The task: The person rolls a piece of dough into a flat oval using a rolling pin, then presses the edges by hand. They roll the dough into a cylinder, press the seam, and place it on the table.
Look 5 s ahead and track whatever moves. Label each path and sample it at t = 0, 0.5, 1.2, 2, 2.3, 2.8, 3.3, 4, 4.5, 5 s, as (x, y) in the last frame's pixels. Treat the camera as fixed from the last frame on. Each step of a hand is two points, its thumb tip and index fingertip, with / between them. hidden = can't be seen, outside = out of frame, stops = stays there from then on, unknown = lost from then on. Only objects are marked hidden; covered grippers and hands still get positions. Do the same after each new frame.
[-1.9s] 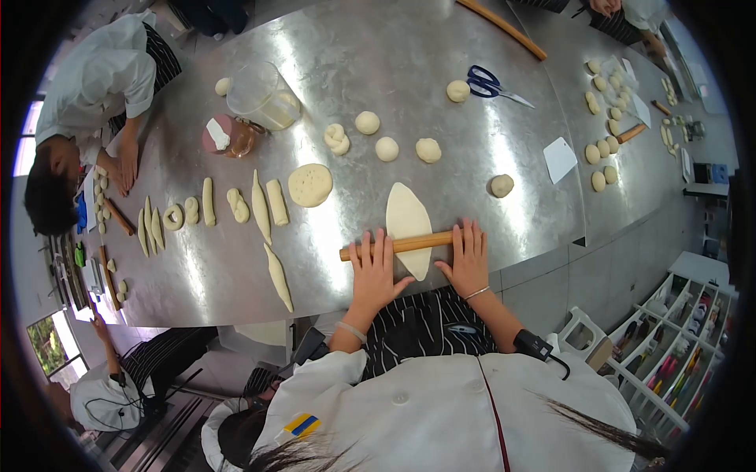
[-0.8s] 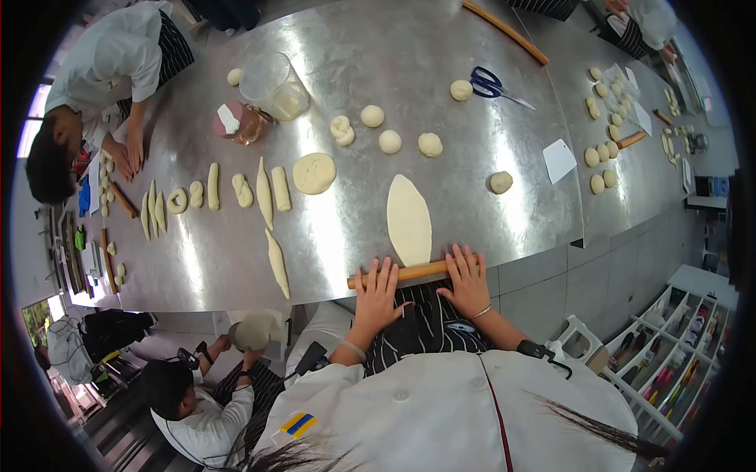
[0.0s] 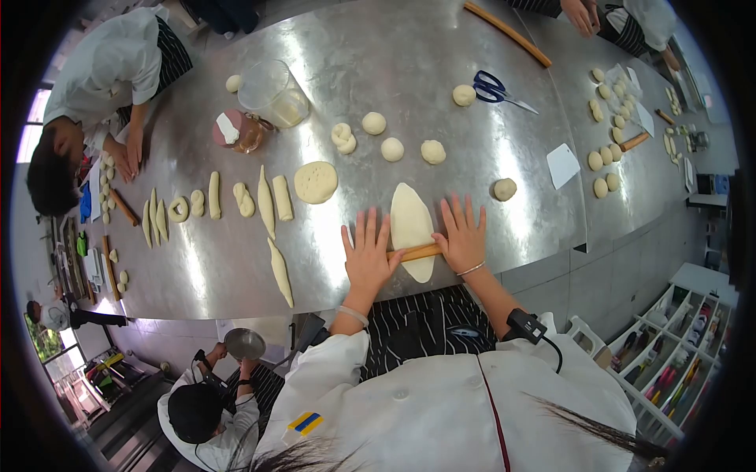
wooden rolling pin: (416, 251) (408, 226) (407, 217) (402, 195) (407, 221) (411, 236) (415, 245) (420, 278) (420, 282) (417, 264)
left hand: (404, 251)/(385, 216) (386, 194)/(376, 164) (398, 221)/(382, 188) (392, 188)/(374, 151) (407, 243)/(377, 201) (406, 273)/(386, 233) (394, 227)/(375, 199) (412, 297)/(390, 271) (409, 306)/(392, 283) (400, 268)/(383, 243)
right hand: (434, 235)/(444, 202) (429, 177)/(440, 144) (427, 212)/(439, 175) (419, 176)/(432, 141) (427, 233)/(439, 196) (437, 256)/(450, 222) (433, 210)/(447, 178) (438, 288)/(448, 259) (439, 300)/(451, 269) (433, 258)/(442, 226)

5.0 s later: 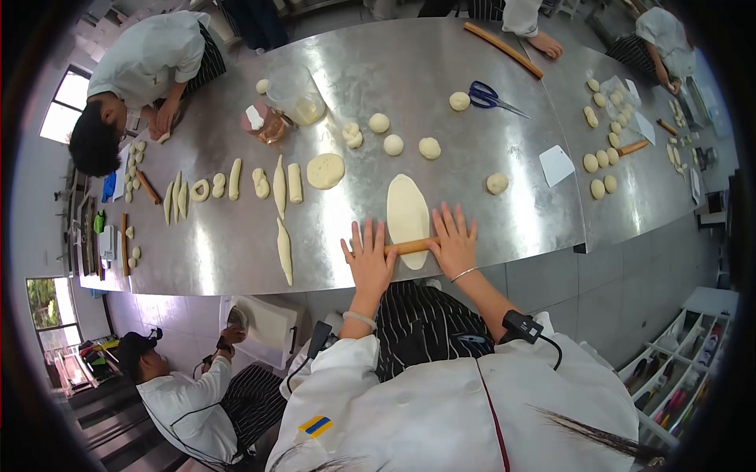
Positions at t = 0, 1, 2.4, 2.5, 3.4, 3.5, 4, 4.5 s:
wooden rolling pin: (411, 247) (403, 202) (398, 170) (398, 170) (409, 193) (409, 194) (405, 208) (411, 233)
left hand: (394, 250)/(380, 224) (378, 164)/(374, 140) (396, 172)/(373, 143) (396, 176)/(374, 146) (395, 205)/(376, 168) (388, 187)/(368, 157) (396, 209)/(382, 178) (407, 265)/(386, 231)
right hand: (427, 243)/(436, 212) (419, 157)/(424, 129) (413, 167)/(424, 133) (413, 167)/(424, 133) (425, 175)/(442, 145) (421, 162)/(438, 133) (422, 191)/(438, 165) (427, 254)/(441, 222)

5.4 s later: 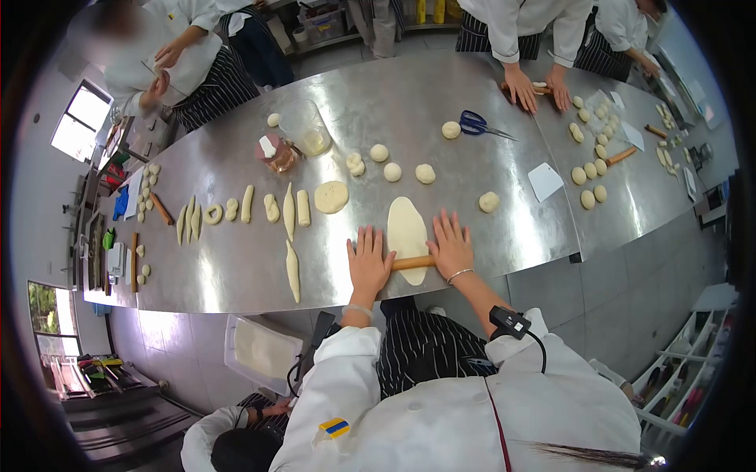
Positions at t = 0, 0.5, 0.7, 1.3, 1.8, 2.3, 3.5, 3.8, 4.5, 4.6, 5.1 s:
wooden rolling pin: (411, 262) (415, 283) (412, 289) (419, 291) (410, 254) (410, 247) (400, 200) (401, 203) (411, 254) stops
left hand: (392, 255)/(377, 231) (399, 299)/(381, 274) (386, 302)/(383, 283) (385, 303)/(389, 290) (378, 267)/(380, 251) (395, 267)/(382, 242) (382, 175)/(372, 153) (395, 186)/(377, 160) unknown
right hand: (429, 243)/(437, 219) (434, 296)/(440, 266) (441, 300)/(439, 275) (455, 293)/(449, 281) (446, 254)/(441, 242) (433, 256)/(440, 232) (412, 169)/(416, 144) (413, 175)/(422, 147) (433, 280)/(441, 248) (436, 279)/(443, 247) (424, 249)/(429, 220)

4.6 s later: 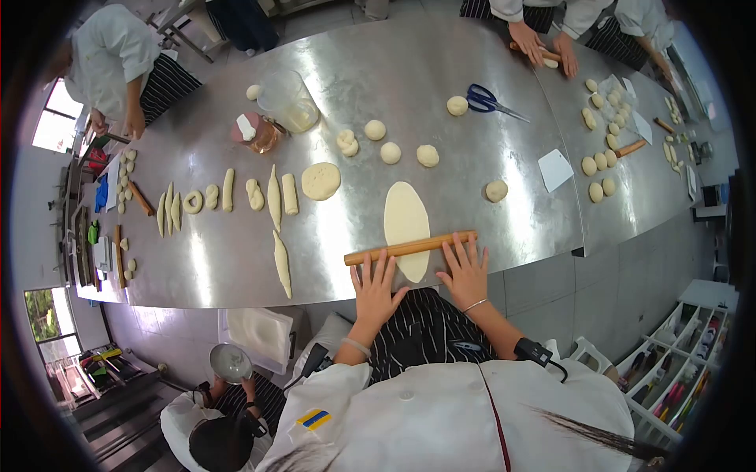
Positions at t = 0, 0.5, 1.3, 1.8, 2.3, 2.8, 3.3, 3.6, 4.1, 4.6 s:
wooden rolling pin: (410, 247) (409, 248) (411, 282) (459, 244) (476, 179) (479, 185) stops
flat oval dough sheet: (408, 230) (408, 230) (408, 230) (408, 230) (409, 233) (409, 235) (408, 238) (407, 241) (410, 252) (401, 259)
left hand: (406, 287)/(389, 254) (398, 257)/(383, 226) (377, 294)/(380, 281) (376, 263)/(371, 240) (404, 194)/(420, 180) (406, 193)/(412, 190) (406, 197)/(410, 192) (411, 197)/(415, 184) (403, 227)/(404, 221) (391, 259)/(392, 252)
right hand: (437, 274)/(446, 241) (425, 242)/(432, 211) (450, 288)/(445, 272) (468, 292)/(476, 279) (483, 221)/(493, 206) (434, 216)/(438, 204) (415, 204)/(417, 187) (407, 218)/(409, 210) (419, 233)/(414, 220) (413, 268)/(412, 258)

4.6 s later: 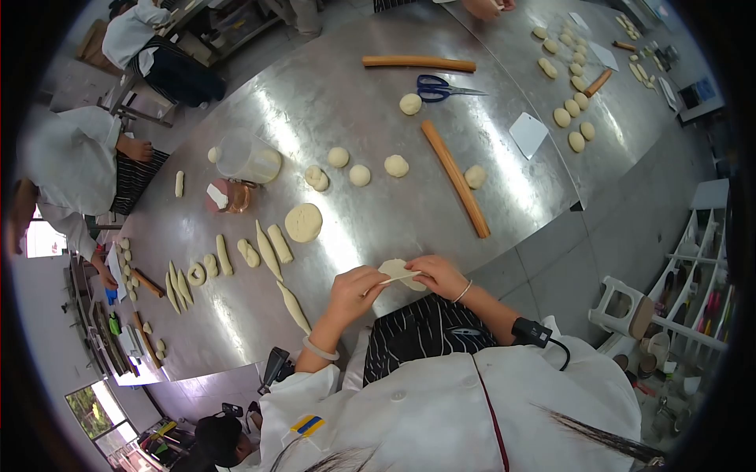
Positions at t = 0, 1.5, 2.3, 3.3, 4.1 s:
flat oval dough sheet: (402, 274) (409, 308) (384, 232) (392, 234) (393, 234)
left hand: (387, 284)/(386, 278) (409, 343)/(408, 336) (343, 266)/(349, 259) (414, 267)/(400, 248) (412, 270)/(398, 252)
right hand: (415, 280)/(410, 271) (421, 294)/(413, 283) (428, 221)/(422, 219) (414, 263)/(403, 243) (415, 266)/(403, 251)

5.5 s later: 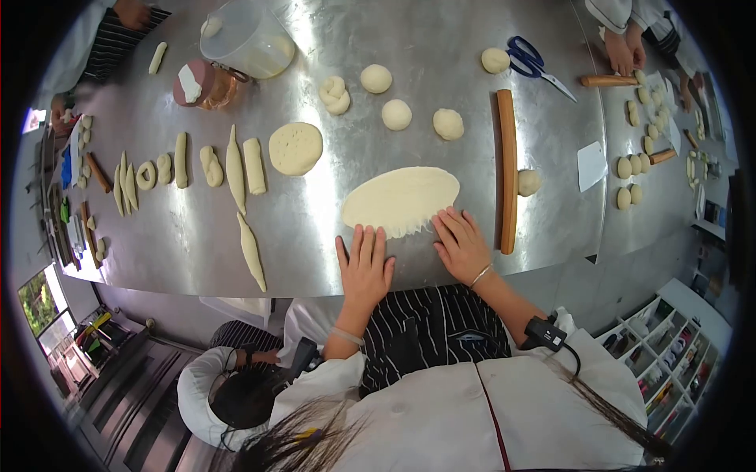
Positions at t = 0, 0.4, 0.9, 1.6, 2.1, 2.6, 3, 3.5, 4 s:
left hand: (392, 260)/(380, 231) (388, 265)/(375, 238) (382, 273)/(381, 249) (381, 264)/(375, 237) (386, 263)/(380, 236) (383, 270)/(381, 241) (363, 203)/(361, 173) (369, 193)/(371, 180) (362, 203)/(369, 183)
right hand: (437, 246)/(435, 220) (449, 250)/(445, 228) (453, 258)/(442, 239) (464, 244)/(456, 225) (464, 239)/(453, 218) (462, 254)/(452, 230) (440, 188)/(434, 168) (419, 181)/(414, 169) (430, 184)/(417, 173)

